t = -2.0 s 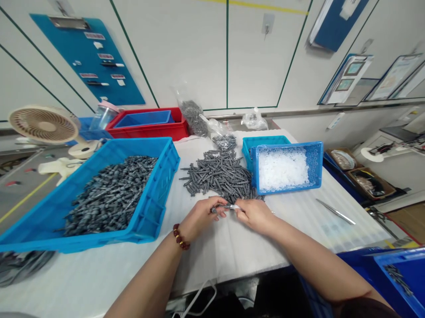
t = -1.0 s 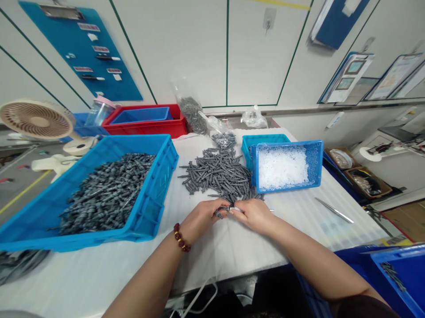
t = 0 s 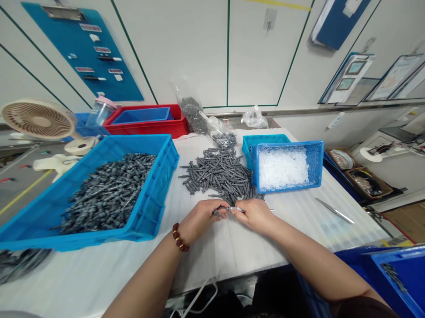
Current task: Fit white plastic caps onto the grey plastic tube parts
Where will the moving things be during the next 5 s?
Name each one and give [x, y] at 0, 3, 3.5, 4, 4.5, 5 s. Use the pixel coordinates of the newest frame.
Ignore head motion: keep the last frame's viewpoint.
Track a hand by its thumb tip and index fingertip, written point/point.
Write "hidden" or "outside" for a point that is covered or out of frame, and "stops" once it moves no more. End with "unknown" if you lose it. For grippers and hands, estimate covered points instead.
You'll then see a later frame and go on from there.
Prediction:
slim silver metal tool: [236, 209] hidden hidden hidden [238, 200] [235, 204]
handful of grey plastic tube parts: [218, 211] [214, 201] [211, 199] [209, 198] [210, 198] [213, 204]
left hand: [227, 210]/[231, 211] [222, 206]/[222, 204] [219, 205]/[222, 202] [216, 196]/[221, 191] [217, 196]/[219, 196] [222, 203]/[224, 203]

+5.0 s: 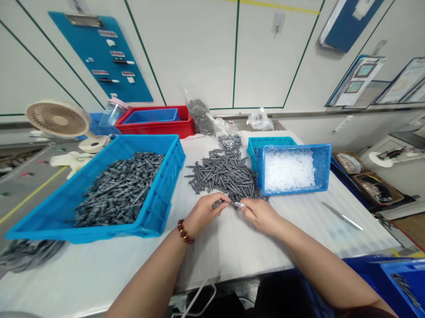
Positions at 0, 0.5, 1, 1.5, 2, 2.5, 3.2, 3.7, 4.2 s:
handful of grey plastic tube parts: [218, 203] [222, 209] [221, 207] [221, 208] [221, 207] [193, 183] [203, 187] [209, 190] [214, 199]
left hand: [227, 203]/[229, 203] [231, 210]/[233, 210] [231, 207]/[235, 205] [230, 206]/[233, 206] [230, 209]/[234, 208] [207, 181]/[206, 181] [210, 193]/[213, 191] [215, 191]/[219, 188] [223, 198]/[225, 197]
right hand: [242, 207]/[242, 212] [239, 211]/[242, 214] [241, 211]/[238, 212] [239, 211]/[241, 215] [235, 210]/[244, 214] [239, 205]/[247, 212] [239, 210]/[239, 204] [240, 204]/[236, 202] [242, 204]/[244, 210]

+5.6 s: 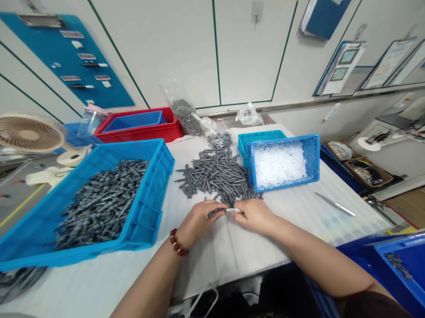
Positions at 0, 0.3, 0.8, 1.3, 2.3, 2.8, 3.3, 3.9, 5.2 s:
slim silver metal tool: [234, 210] [231, 208] [231, 209] [235, 210] [233, 201] [234, 199] [233, 204] [233, 212] [235, 210]
handful of grey plastic tube parts: [215, 212] [212, 209] [212, 209] [215, 211] [190, 194] [206, 200] [209, 206] [214, 211] [212, 211]
left hand: [224, 211]/[228, 209] [221, 207]/[225, 206] [221, 207]/[225, 208] [224, 210]/[227, 209] [201, 191]/[194, 201] [210, 202]/[211, 201] [214, 207]/[218, 205] [224, 214]/[227, 211] [224, 213]/[226, 211]
right hand: [232, 212]/[238, 214] [234, 211]/[235, 213] [234, 211]/[235, 214] [230, 211]/[239, 213] [234, 203]/[233, 202] [237, 202]/[236, 206] [236, 207]/[237, 210] [229, 213]/[239, 215] [228, 213]/[240, 215]

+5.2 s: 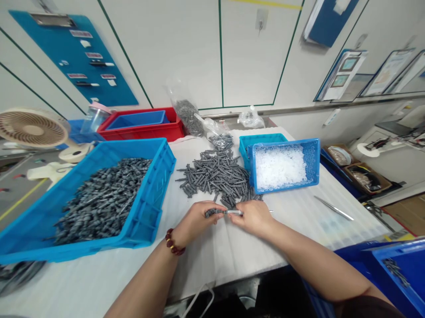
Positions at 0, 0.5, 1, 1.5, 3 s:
slim silver metal tool: [234, 212] [232, 203] [230, 202] [233, 202] [235, 211]
handful of grey plastic tube parts: [212, 212] [181, 190] [209, 199] [204, 200] [217, 213]
left hand: [224, 214]/[227, 212] [196, 185]/[192, 193] [212, 199]/[212, 199] [214, 199]/[215, 199] [226, 212]/[231, 209]
right hand: [228, 214]/[240, 216] [233, 206]/[230, 203] [236, 205]/[235, 208] [236, 206]/[238, 210] [229, 213]/[241, 216]

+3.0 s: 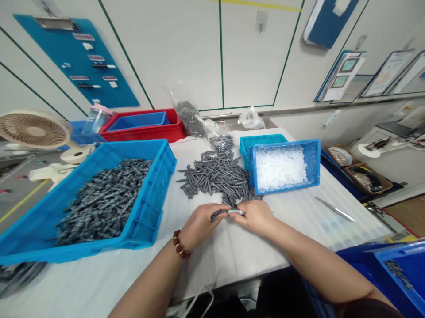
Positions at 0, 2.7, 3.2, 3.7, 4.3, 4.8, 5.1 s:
slim silver metal tool: [236, 212] hidden hidden [234, 198] [235, 200] [231, 206] [231, 207]
handful of grey plastic tube parts: [218, 214] [225, 210] [222, 206] [207, 198] [202, 201] [209, 205] [210, 207]
left hand: [226, 213]/[231, 210] [229, 214]/[231, 209] [226, 215]/[232, 203] [213, 200]/[218, 197] [211, 199]/[214, 197] [215, 204]/[220, 203] [217, 206]/[221, 205]

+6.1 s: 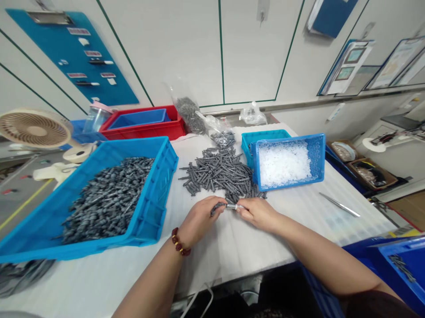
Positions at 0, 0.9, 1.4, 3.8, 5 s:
slim silver metal tool: [234, 207] [238, 209] [244, 204] [243, 208] [242, 204]
handful of grey plastic tube parts: [216, 208] [220, 210] [206, 204] hidden hidden
left hand: [222, 206]/[227, 205] [227, 209]/[232, 207] [217, 203]/[220, 201] outside [6, 211]/[3, 213]

